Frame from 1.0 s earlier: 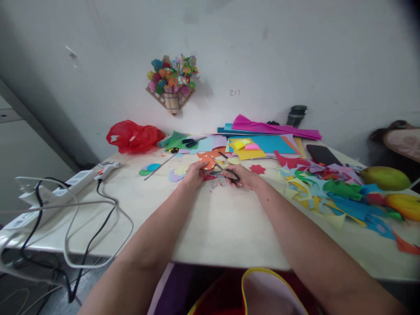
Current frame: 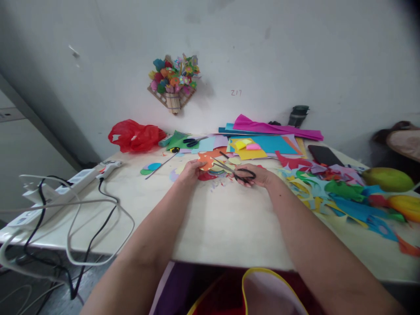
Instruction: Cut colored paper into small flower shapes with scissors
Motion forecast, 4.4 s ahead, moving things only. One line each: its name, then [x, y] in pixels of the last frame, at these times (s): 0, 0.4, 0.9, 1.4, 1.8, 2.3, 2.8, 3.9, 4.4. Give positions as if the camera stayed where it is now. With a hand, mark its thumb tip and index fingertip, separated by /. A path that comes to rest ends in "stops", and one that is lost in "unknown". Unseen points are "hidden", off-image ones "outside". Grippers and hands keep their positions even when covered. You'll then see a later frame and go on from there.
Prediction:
black-handled scissors: [236, 171] [238, 175] [235, 179] stops
orange paper flower: [207, 164] [207, 167] [208, 171] stops
left hand: [207, 163]/[208, 160] [207, 167]/[209, 164] [208, 171]/[211, 168] [209, 172]/[210, 171] stops
right hand: [233, 175]/[233, 179] [235, 182]/[234, 183] [233, 188]/[233, 187] [231, 189]/[232, 187] stops

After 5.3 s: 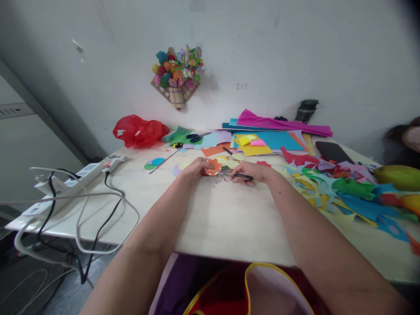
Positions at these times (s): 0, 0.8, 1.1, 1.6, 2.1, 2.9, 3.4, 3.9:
black-handled scissors: [234, 176] [235, 174] [238, 173] [238, 165] [233, 155] [234, 154] [240, 155] hidden
orange paper flower: [213, 167] [212, 165] [210, 162] [210, 159] [216, 160] stops
left hand: [213, 168]/[214, 166] [214, 166]/[215, 163] [211, 163]/[212, 161] [210, 160]/[211, 157] [219, 160]/[218, 159] [223, 160]/[221, 159] [221, 159]/[219, 158] [220, 161]/[219, 161]
right hand: [231, 184]/[232, 183] [232, 183]/[234, 181] [235, 183]/[236, 181] [236, 175]/[235, 171] [224, 163]/[229, 156] [228, 163]/[231, 155] [232, 162]/[236, 156] unknown

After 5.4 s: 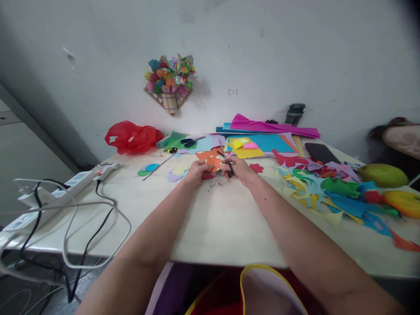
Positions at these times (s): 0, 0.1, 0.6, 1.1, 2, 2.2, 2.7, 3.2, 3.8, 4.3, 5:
black-handled scissors: [228, 162] [230, 163] [236, 167] [239, 172] [233, 176] [232, 176] [231, 177] stops
orange paper flower: [213, 164] [212, 163] [205, 161] [205, 161] [208, 164] stops
left hand: [214, 167]/[212, 165] [212, 166]/[211, 165] [207, 164]/[206, 163] [206, 164]/[205, 162] [208, 167]/[208, 165] stops
right hand: [218, 166]/[223, 163] [220, 165]/[226, 166] [231, 172]/[238, 175] [234, 181]/[236, 180] [229, 186]/[232, 184] [228, 186]/[232, 184] [227, 186]/[231, 184] [226, 186]/[230, 183] stops

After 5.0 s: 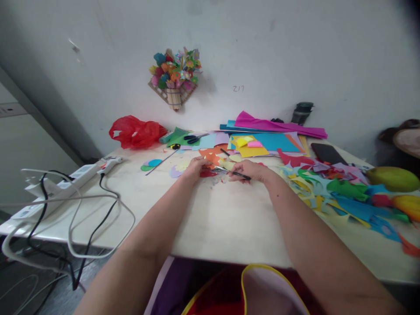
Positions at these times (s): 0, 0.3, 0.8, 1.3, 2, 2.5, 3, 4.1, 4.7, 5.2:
black-handled scissors: [232, 172] [233, 172] [241, 166] [235, 156] [231, 156] [231, 157] [236, 157] [237, 151] stops
left hand: [211, 163]/[211, 162] [209, 160]/[209, 159] [206, 159]/[206, 157] [214, 162]/[212, 160] [217, 164]/[216, 162] [219, 164]/[217, 162] [218, 162]/[215, 161] [219, 160]/[215, 142] [216, 160]/[217, 160] [215, 159]/[220, 157]
right hand: [227, 181]/[231, 179] [229, 181]/[232, 178] [235, 172]/[238, 173] [225, 162]/[230, 157] [220, 161]/[227, 157] [222, 165]/[227, 158] [230, 163]/[232, 158] [229, 159]/[233, 152] stops

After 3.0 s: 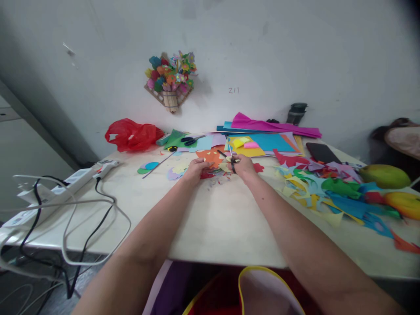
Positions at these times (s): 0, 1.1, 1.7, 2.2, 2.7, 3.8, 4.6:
left hand: [214, 163]/[212, 163] [216, 162]/[211, 144] [213, 162]/[214, 162] [212, 161]/[216, 158] [218, 161]/[218, 166] unknown
right hand: [227, 164]/[229, 159] [226, 161]/[229, 153] [225, 160]/[230, 153] [226, 159]/[231, 152] [226, 161]/[229, 153] [225, 164]/[226, 155] [234, 163]/[237, 157]

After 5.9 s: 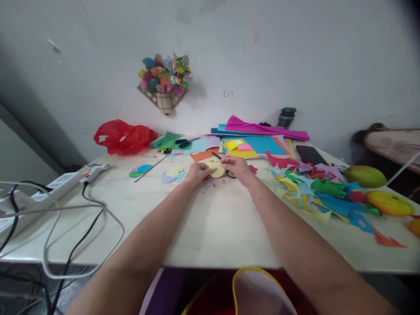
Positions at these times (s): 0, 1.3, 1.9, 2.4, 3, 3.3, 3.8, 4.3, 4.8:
pale yellow paper circle: [216, 169] [218, 165] [222, 161] [243, 162] [267, 163] stops
pale yellow paper circle: hidden hidden hidden [227, 160] [227, 160] [227, 159] [221, 165] [218, 169] [217, 170]
left hand: [217, 169]/[207, 174] [220, 171]/[209, 174] [219, 168]/[208, 173] [213, 163]/[208, 167] [210, 161]/[205, 165] [211, 162]/[207, 164] [215, 164]/[210, 168] [219, 172]/[218, 171] [220, 172]/[218, 171]
right hand: [222, 165]/[220, 163] [221, 160]/[224, 162] [225, 159]/[228, 163] [263, 157]/[263, 152] [223, 170]/[222, 168] [226, 161]/[225, 157] [221, 159]/[224, 159] [217, 163]/[221, 163] [216, 163]/[220, 163]

